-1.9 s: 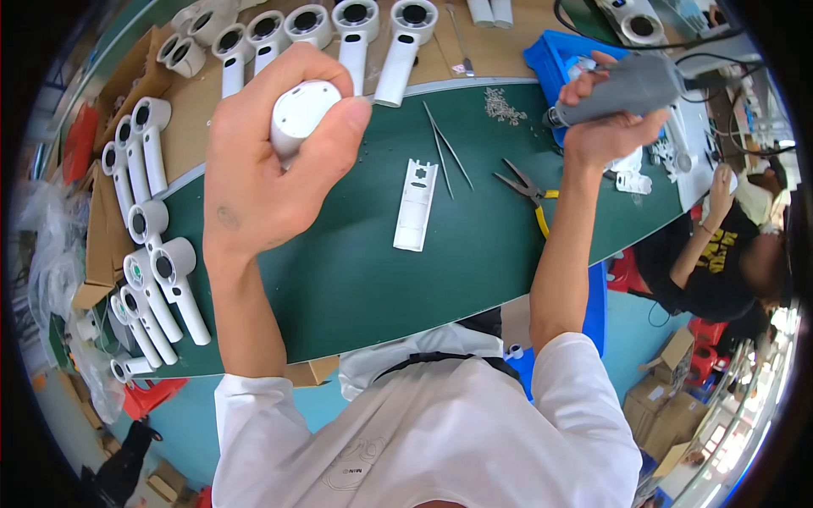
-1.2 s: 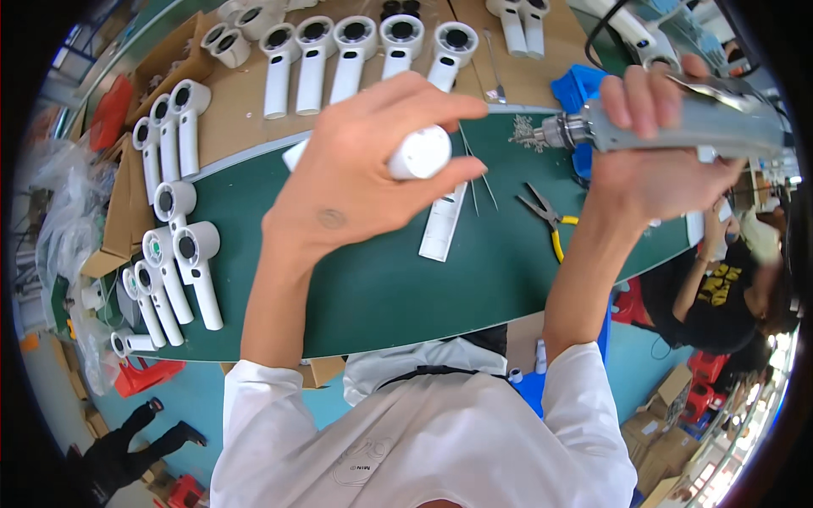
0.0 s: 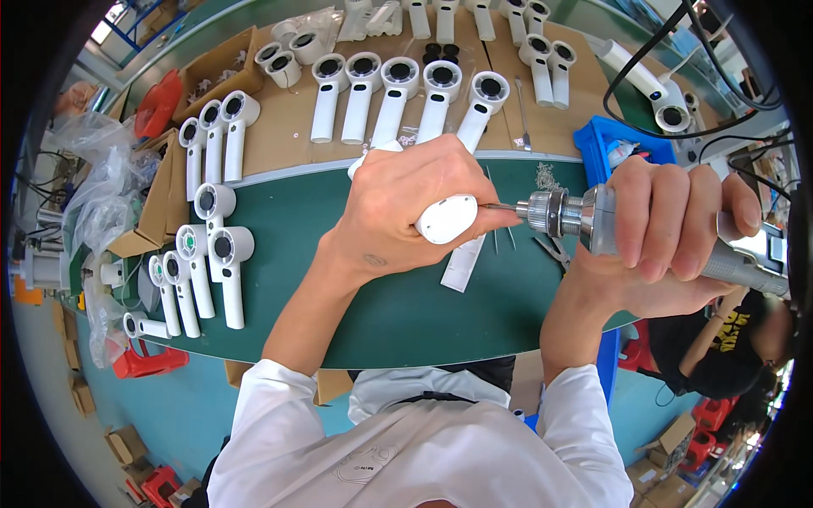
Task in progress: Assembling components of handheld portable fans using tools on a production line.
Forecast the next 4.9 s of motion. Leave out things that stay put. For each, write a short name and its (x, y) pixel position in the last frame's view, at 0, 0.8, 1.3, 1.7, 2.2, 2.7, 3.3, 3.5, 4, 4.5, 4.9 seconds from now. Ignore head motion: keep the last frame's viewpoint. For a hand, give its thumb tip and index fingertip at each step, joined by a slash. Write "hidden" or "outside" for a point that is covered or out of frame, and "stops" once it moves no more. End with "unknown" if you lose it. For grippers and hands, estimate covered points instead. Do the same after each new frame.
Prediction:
white handheld fan: (419, 201) (431, 204) (414, 204) (408, 205) (406, 197) (393, 181) (410, 188) stops
grey electric screwdriver: (654, 229) (656, 277) (656, 293) (651, 286) (645, 258) (652, 195) (638, 192) (633, 186) (634, 183) (635, 182) (647, 193)
left hand: (501, 224)/(489, 197) (497, 252)/(494, 211) (482, 238)/(488, 209) (476, 243)/(488, 211) (484, 234)/(480, 197) (466, 177)/(451, 166) (470, 189)/(462, 174) (471, 190)/(460, 181) (465, 189)/(454, 180) (464, 191)/(452, 182) (469, 193)/(462, 182)
right hand: (761, 273)/(749, 227) (710, 337)/(737, 313) (695, 363)/(707, 339) (692, 321)/(682, 320) (712, 316)/(747, 299) (669, 180)/(635, 157) (648, 175)/(619, 158) (634, 168)/(606, 156) (632, 161)/(609, 157) (638, 159)/(614, 157) (664, 179)/(628, 162)

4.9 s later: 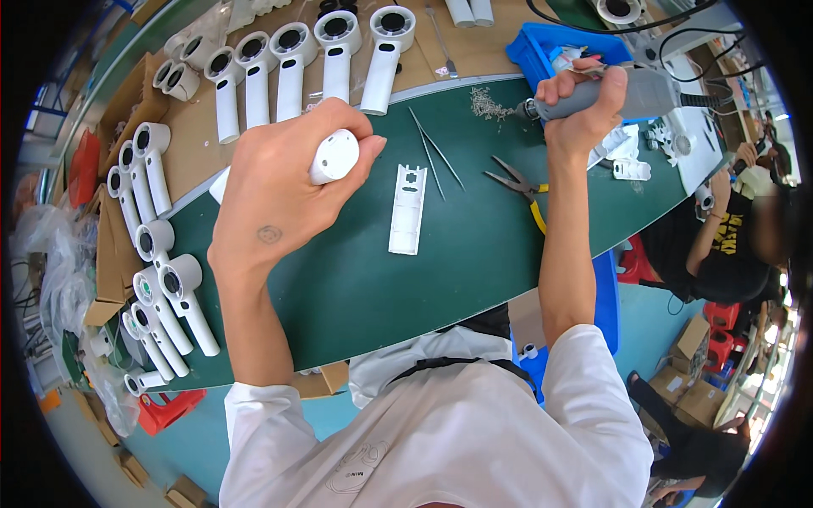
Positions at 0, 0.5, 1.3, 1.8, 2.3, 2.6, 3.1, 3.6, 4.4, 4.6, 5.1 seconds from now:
white handheld fan: (305, 165) (307, 192) (329, 201) (314, 199) (301, 201) (306, 205) (345, 173) (373, 228) (399, 111) (386, 47) (359, 76)
grey electric screwdriver: (606, 97) (645, 108) (676, 208) (664, 223) (659, 220) (658, 223) (717, 179) (649, 76) (618, 73) stops
left hand: (375, 147)/(362, 138) (416, 168)/(420, 137) (462, 280)/(412, 186) (457, 260)/(400, 185) (448, 251)/(389, 186) (448, 257)/(388, 193) (439, 182)/(400, 166) (377, 178)/(416, 77) (438, 188)/(483, 165) (392, 162)/(362, 32) (283, 62)/(271, 14)

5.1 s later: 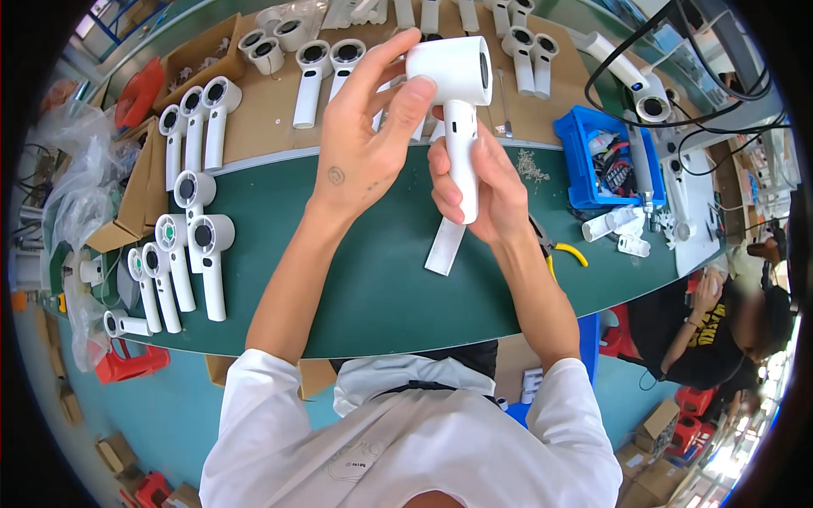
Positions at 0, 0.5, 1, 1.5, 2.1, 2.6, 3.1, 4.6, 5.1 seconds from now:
white handheld fan: (459, 117) (440, 133) (444, 136) (469, 121) (467, 132) (509, 139) (463, 129) (448, 146) (454, 138)
small white plastic button: (360, 205) (360, 205) (360, 205) (360, 205) (415, 168) (443, 153) (438, 146) (449, 159) hidden
left hand: (427, 86)/(415, 41) (393, 76)/(423, 51) (399, 77)/(425, 56) (390, 108)/(383, 88) (400, 156)/(405, 172) (436, 150)/(439, 149) (422, 151)/(429, 138) (447, 165)/(436, 152) (430, 153)/(436, 155)
right hand: (487, 133)/(436, 110) (469, 137)/(426, 127) (468, 137)/(412, 129) (488, 127)/(438, 113) (437, 158)/(443, 114) (453, 153)/(470, 115) (462, 186)/(432, 121) (468, 157)/(425, 137) (444, 160)/(425, 136)

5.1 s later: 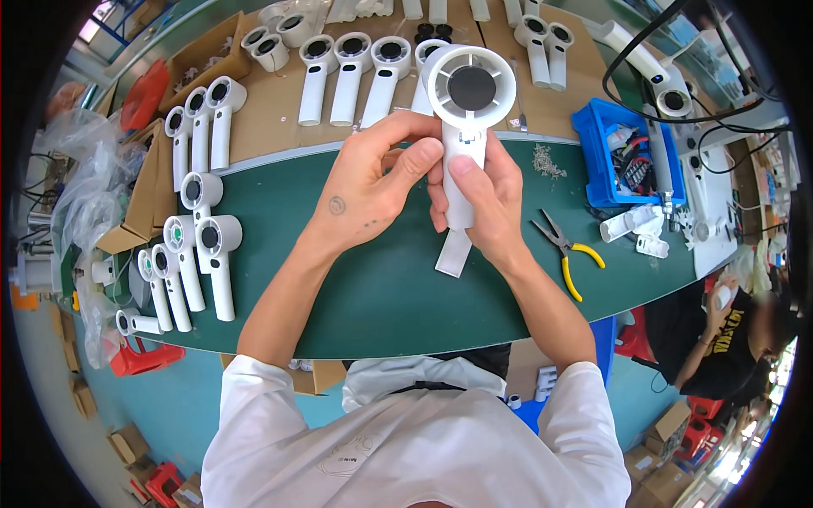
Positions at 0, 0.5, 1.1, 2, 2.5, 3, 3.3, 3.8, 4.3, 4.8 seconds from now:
white handheld fan: (466, 132) (462, 131) (461, 133) (458, 131) (454, 134) (427, 139) (428, 142) (431, 143) (452, 140) (462, 129)
small white plastic button: hidden hidden hidden (458, 143) (453, 146) (427, 150) (427, 153) (431, 155) hidden hidden
left hand: (440, 149)/(447, 150) (440, 143)/(446, 139) (439, 143)/(445, 138) (437, 139)/(442, 135) (433, 141)/(441, 141) (411, 150)/(418, 141) (412, 153)/(419, 143) (415, 155)/(425, 154) (470, 178)/(440, 171) (455, 167)/(438, 128)
right hand: (456, 156)/(436, 129) (452, 147)/(435, 125) (450, 148)/(434, 127) (463, 145)/(431, 124) (460, 147)/(428, 128) (443, 147)/(417, 127) (446, 147)/(416, 128) (453, 145)/(416, 131) (483, 137)/(436, 138) (490, 136)/(466, 113)

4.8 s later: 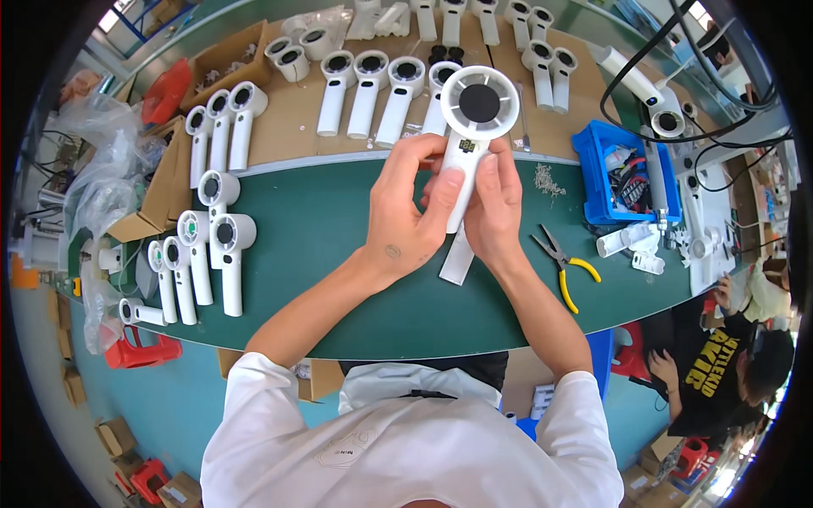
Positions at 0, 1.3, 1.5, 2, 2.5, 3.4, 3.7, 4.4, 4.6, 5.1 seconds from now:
white handheld fan: (467, 145) (285, 288) (290, 227) (270, 141) (257, 142) stops
white plastic handle cover: (460, 254) (460, 254) (460, 254) (460, 254) (460, 254) (510, 374) (520, 384) (522, 361) (513, 355) (527, 348)
left hand: (460, 179)/(446, 144) (299, 321)/(271, 305) (303, 258)/(280, 247) (277, 166)/(261, 161) (293, 160)/(270, 143) (504, 396)/(502, 345) (519, 418)/(517, 364) (517, 379)/(530, 366) (520, 372)/(521, 367) (522, 341)/(521, 341)
right hand: (492, 153)/(471, 132) (357, 282)/(350, 284) (356, 284)/(351, 287) (351, 296)/(345, 299) (348, 330)/(334, 324) (567, 407)/(594, 354) (559, 405)/(572, 353) (545, 381)/(570, 337) (537, 373)/(563, 333) (556, 363)/(570, 317)

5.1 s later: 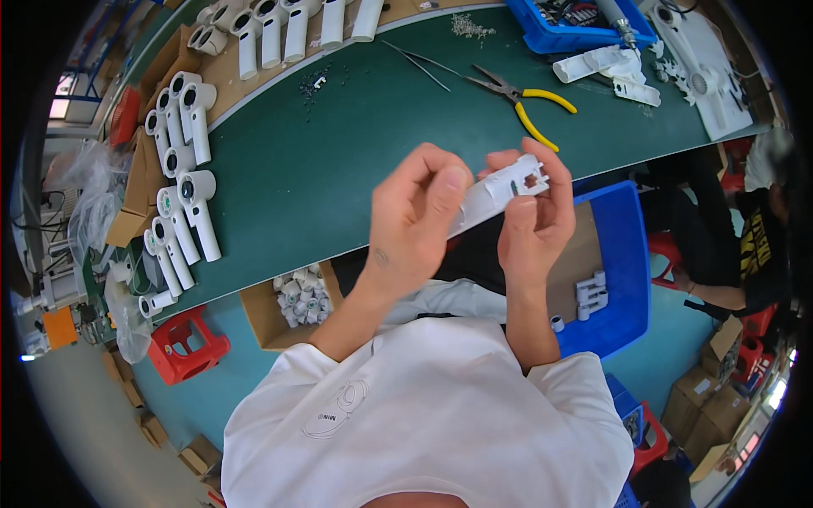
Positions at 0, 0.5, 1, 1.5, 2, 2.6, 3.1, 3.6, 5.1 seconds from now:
white plastic handle cover: (489, 197) (520, 192) (519, 184) (384, 113) outside outside hidden hidden hidden
left hand: (456, 174)/(462, 179) (440, 269)/(436, 266) (425, 221)/(426, 223) (364, 156)/(335, 122) (252, 3)/(242, 4) outside (454, 92)/(457, 77) outside (466, 149)/(474, 126)
right hand: (518, 197)/(526, 140) (570, 171)/(560, 140) (565, 168)/(555, 131) (373, 87)/(386, 68) (311, 115)/(305, 88) (304, 123)/(295, 112) (575, 147)/(545, 175) (714, 237)/(703, 240) (552, 188)/(536, 171)

